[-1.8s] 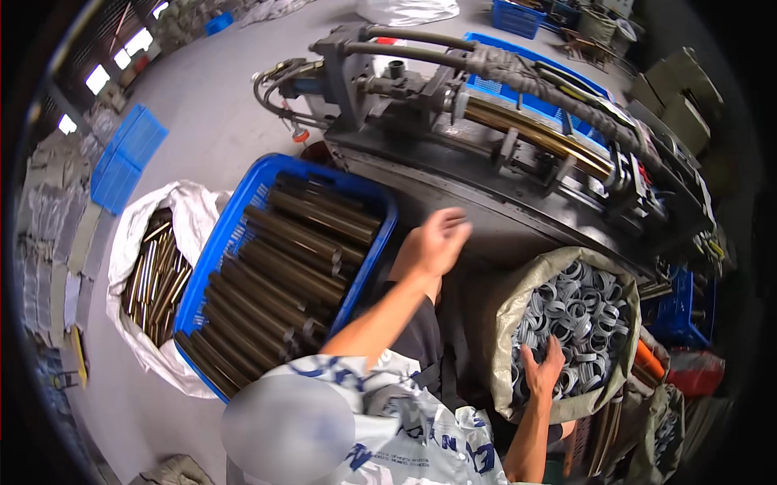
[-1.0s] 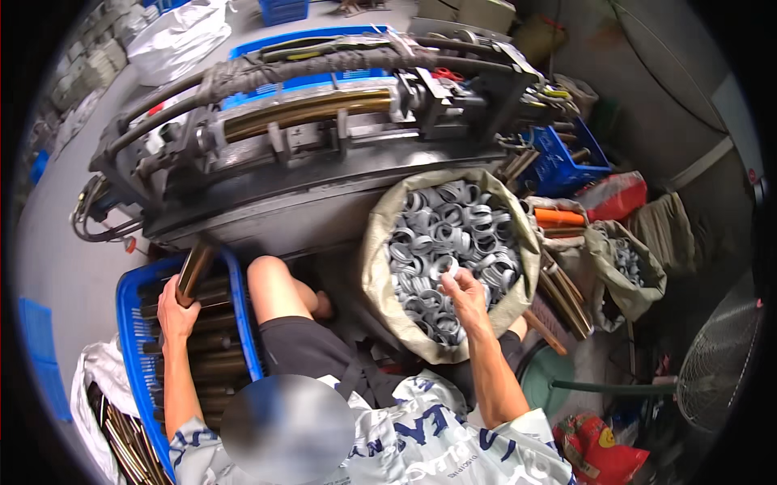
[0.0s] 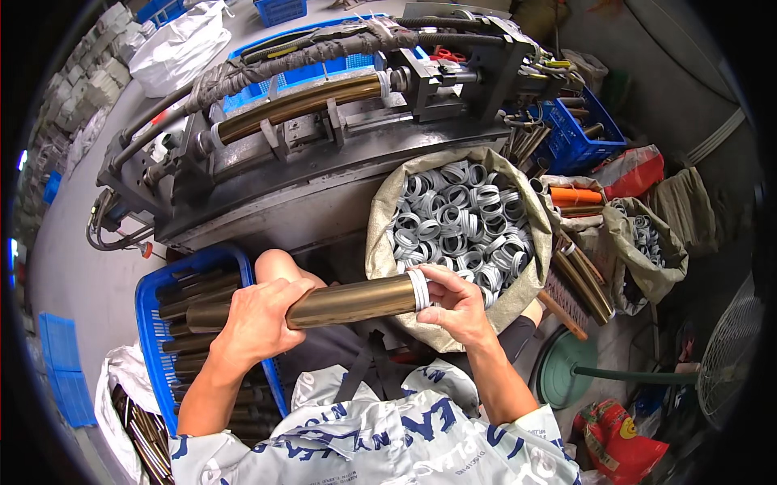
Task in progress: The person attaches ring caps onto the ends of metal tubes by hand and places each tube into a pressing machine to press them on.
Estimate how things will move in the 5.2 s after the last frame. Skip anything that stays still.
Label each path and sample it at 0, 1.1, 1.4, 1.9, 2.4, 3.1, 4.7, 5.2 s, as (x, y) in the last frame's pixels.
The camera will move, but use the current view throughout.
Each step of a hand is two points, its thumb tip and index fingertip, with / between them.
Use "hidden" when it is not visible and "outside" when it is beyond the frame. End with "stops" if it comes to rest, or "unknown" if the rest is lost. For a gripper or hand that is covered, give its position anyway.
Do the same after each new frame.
bronze metal tube: (303, 308) (309, 296) (307, 303) (304, 303) (304, 299) (302, 153) (299, 102) (299, 102)
gray ring cap: (419, 290) (199, 301) (188, 304) (202, 301) (208, 299) (190, 186) (214, 135) (214, 135)
gray ring cap: hidden (427, 298) (419, 295) (408, 296) (405, 294) (404, 132) (385, 82) (385, 82)
left hand: (298, 322)/(310, 287) (269, 297)/(296, 283) (273, 304)/(297, 290) (267, 303)/(288, 288) (261, 302)/(281, 281) (284, 156)/(289, 150) (330, 152)/(321, 151) (225, 301)/(219, 279)
right hand: (419, 320)/(419, 269) (419, 322)/(427, 279) (419, 317)/(420, 274) (405, 323)/(413, 272) (404, 325)/(413, 271) (423, 292)/(434, 267) (441, 286)/(449, 263) (450, 279)/(453, 258)

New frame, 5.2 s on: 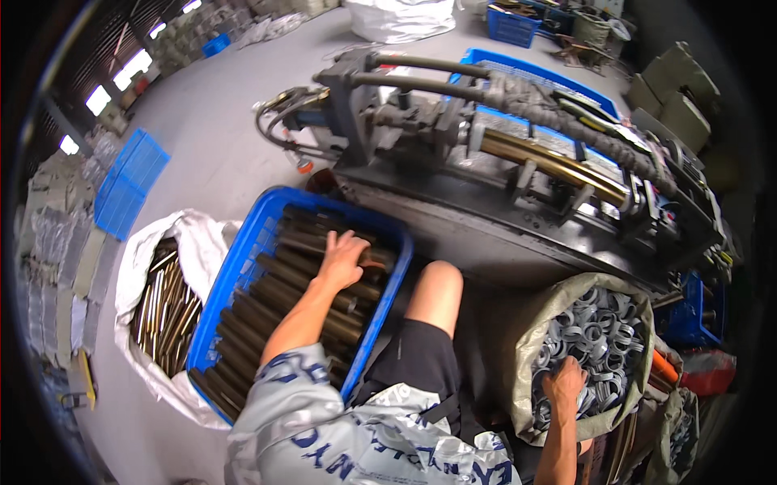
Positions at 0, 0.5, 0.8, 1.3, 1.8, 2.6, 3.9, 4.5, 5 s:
bronze metal tube: (340, 249) (480, 308) (516, 354) (507, 359) (498, 351) (489, 347) (484, 342) (512, 289) (550, 152)
gray ring cap: hidden (566, 362) (578, 383) (565, 387) (555, 375) (425, 317) (447, 316) (424, 248) (442, 170)
gray ring cap: hidden (581, 391) (592, 430) (586, 434) (578, 424) (579, 403) (602, 404) (619, 348) (636, 193)
left hand: (356, 267)/(366, 244) (450, 311)/(477, 280) (476, 351)/(511, 325) (470, 352)/(510, 337) (463, 346)/(500, 330) (440, 317)/(460, 317) (437, 312)/(454, 315) (481, 280)/(492, 275) (547, 134)/(544, 141)
right hand: (549, 376)/(562, 361) (570, 364)/(557, 364) (584, 396)/(574, 387) (545, 407)/(578, 364) (550, 387)/(554, 364) (526, 400)/(565, 367) (525, 400)/(553, 360) (549, 382)/(573, 371) (548, 380)/(561, 374)

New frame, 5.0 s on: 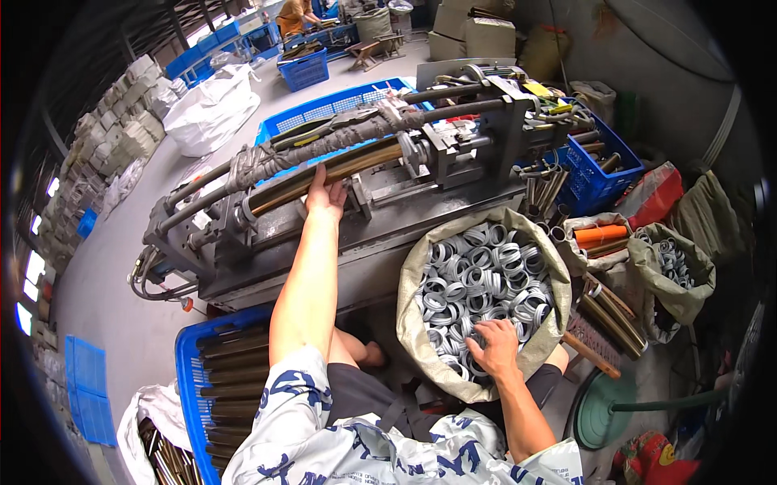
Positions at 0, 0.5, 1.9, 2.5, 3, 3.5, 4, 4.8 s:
bronze metal tube: hidden hidden (213, 365) (345, 362) (348, 366) (353, 371) (281, 338) (350, 347)
gray ring cap: (250, 254) (254, 212) hidden (259, 215) stops
gray ring cap: (404, 148) (413, 159) hidden (401, 165) stops
gray ring cap: hidden hidden (489, 339) (451, 344) (439, 353) (439, 363) (202, 252) (243, 349)
left hand: (319, 163)/(327, 167) (327, 170)/(334, 176) (206, 366)/(207, 356) (326, 375)/(340, 345) (335, 378)/(347, 348) (338, 381)/(351, 350) (306, 368)/(294, 318) (305, 349)/(330, 330)
right hand: (471, 341)/(479, 328) (469, 345)/(480, 330) (481, 352)/(482, 328) (459, 364)/(455, 319) (440, 386)/(448, 327) (438, 392)/(443, 339) (524, 322)/(535, 309) (471, 355)/(471, 328)

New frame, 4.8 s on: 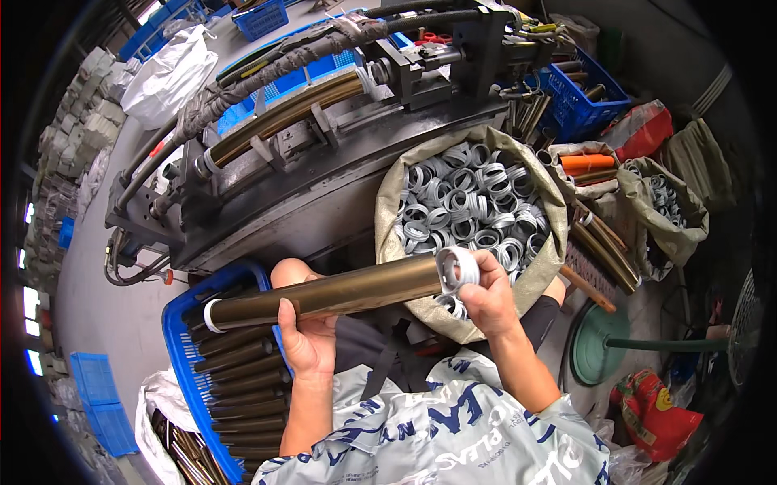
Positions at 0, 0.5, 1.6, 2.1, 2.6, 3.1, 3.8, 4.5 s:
bronze metal tube: (325, 295) (312, 303) (324, 295) (326, 291) (305, 295) (281, 305) (318, 315) (315, 316)
gray ring cap: (211, 316) (197, 324) (215, 306) (222, 303) (203, 305) (209, 332) (220, 343) (211, 340)
gray ring cap: (458, 268) (443, 277) (420, 280) (420, 274) (401, 283) (365, 278) (404, 287) (419, 287)
left hand: (276, 304)/(302, 277) (282, 309)/(301, 288) (270, 301)/(295, 274) (273, 296)/(295, 272) (256, 301)/(284, 278) (281, 318)/(272, 280) (306, 334)/(313, 293) (312, 334)/(321, 291)
right hand: (463, 291)/(460, 260) (440, 300)/(442, 253) (420, 316)/(425, 250) (420, 309)/(426, 250) (417, 278)/(403, 270) (433, 279)/(413, 266) (420, 302)/(407, 270) (424, 325)/(419, 260)

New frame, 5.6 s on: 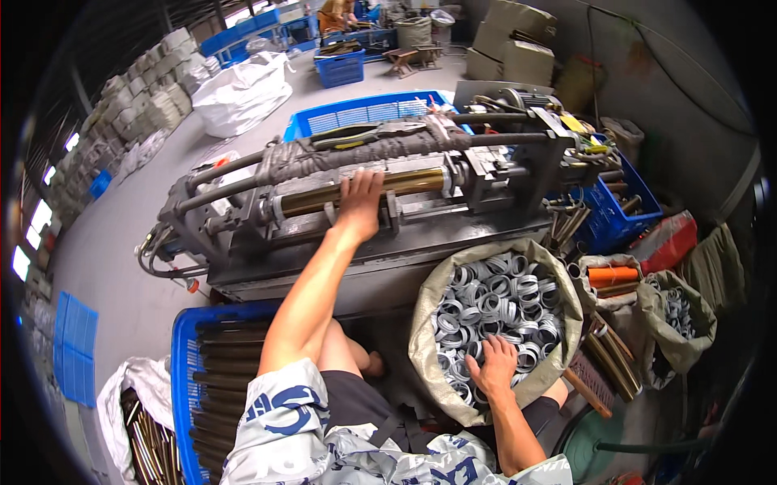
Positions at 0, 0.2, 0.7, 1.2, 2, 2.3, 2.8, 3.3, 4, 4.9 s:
gray ring cap: hidden hidden hidden hidden (456, 356) (487, 349) (485, 354) (484, 356) stops
left hand: (368, 211)/(379, 173) (368, 217)/(379, 180) (380, 223)/(379, 181) (282, 356)/(270, 341) (329, 360)/(322, 346) (311, 397)/(307, 394) outside outside outside (400, 397)/(389, 386)
right hand: (470, 359)/(486, 343) (472, 360)/(486, 344) (474, 359)/(486, 351) (426, 353)/(433, 338) (479, 347)/(453, 350) (476, 354)/(486, 358) (472, 358)/(483, 360) (472, 360)/(482, 362) stops

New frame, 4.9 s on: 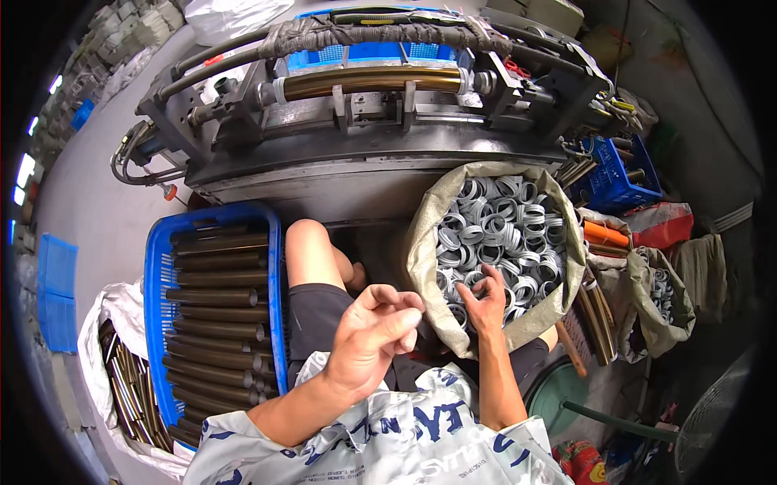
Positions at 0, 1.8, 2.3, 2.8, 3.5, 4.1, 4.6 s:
bronze metal tube: (184, 442) (184, 442) (184, 442) (184, 442) (184, 442) (213, 451) (198, 428)
left hand: (408, 314)/(395, 299) (363, 310)/(359, 296) (361, 310)/(357, 297) (489, 301)/(476, 277) (505, 323)/(518, 296) (208, 435)/(211, 453) (205, 411)/(202, 418)
right hand: (463, 287)/(476, 291) outside (441, 288)/(441, 258) (464, 279)/(483, 260) (462, 281)/(474, 261) (461, 275)/(476, 253) (458, 276)/(474, 252)

